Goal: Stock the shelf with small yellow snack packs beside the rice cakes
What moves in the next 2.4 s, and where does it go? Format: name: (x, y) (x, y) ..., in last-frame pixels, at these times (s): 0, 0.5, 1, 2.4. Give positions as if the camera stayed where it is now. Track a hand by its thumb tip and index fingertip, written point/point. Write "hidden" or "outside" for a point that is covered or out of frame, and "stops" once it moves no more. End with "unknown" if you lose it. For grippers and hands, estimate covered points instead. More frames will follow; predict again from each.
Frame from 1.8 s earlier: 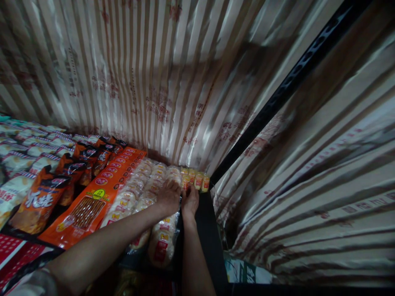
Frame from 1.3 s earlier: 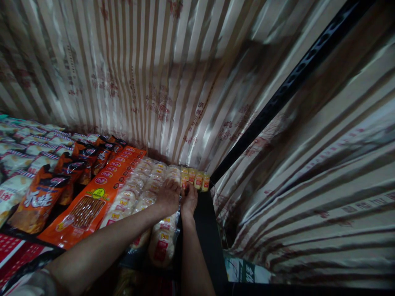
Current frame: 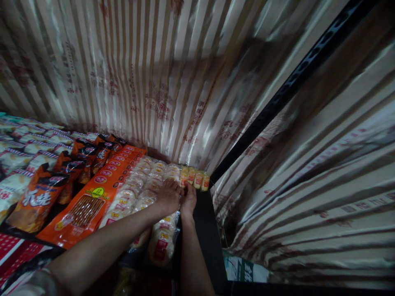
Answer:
left hand: (179, 195)/(181, 190) (179, 195)/(181, 190) (179, 195)/(181, 189) (188, 229)/(196, 213)

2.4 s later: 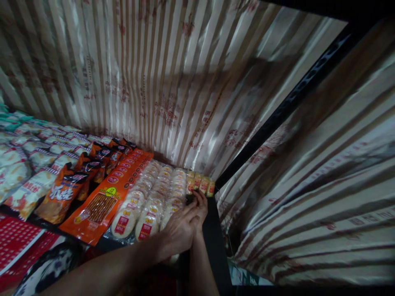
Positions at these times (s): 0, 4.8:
left hand: (195, 231)/(202, 216) outside

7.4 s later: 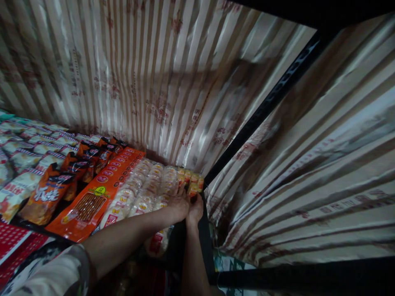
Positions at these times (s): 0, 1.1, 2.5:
small yellow snack pack: (194, 188) (190, 184) (188, 183)
right hand: (189, 195)/(195, 193) (186, 191)/(188, 191) (189, 193)/(187, 187)

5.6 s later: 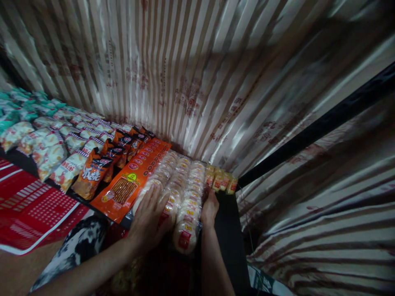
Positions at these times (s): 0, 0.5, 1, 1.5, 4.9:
left hand: (166, 217)/(170, 198) (180, 266)/(190, 238) (179, 256)/(194, 240) stops

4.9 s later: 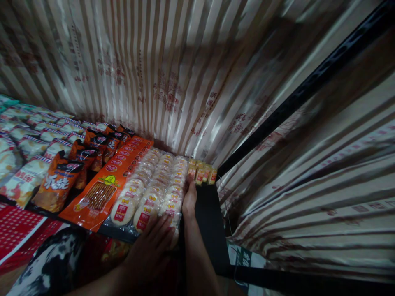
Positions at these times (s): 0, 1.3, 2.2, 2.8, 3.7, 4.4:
left hand: (165, 250)/(177, 233) (168, 257)/(174, 232) (156, 272)/(163, 252) (153, 265)/(162, 246) (150, 260)/(163, 244) (152, 258)/(164, 243)
right hand: (194, 181)/(188, 175) (206, 225)/(195, 210) (195, 232)/(187, 217) (192, 221)/(189, 207) (197, 197)/(191, 189) (196, 189)/(186, 180)

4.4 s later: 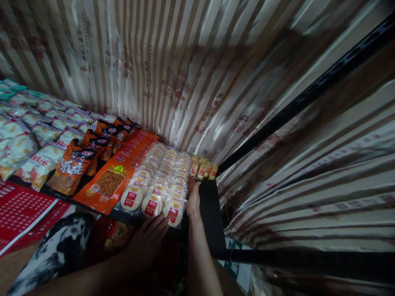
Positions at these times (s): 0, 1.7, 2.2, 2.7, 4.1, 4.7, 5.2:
small yellow snack pack: hidden hidden hidden hidden (125, 262) (147, 248) (190, 218)
right hand: (201, 182)/(190, 174) (123, 248)/(118, 249) unknown

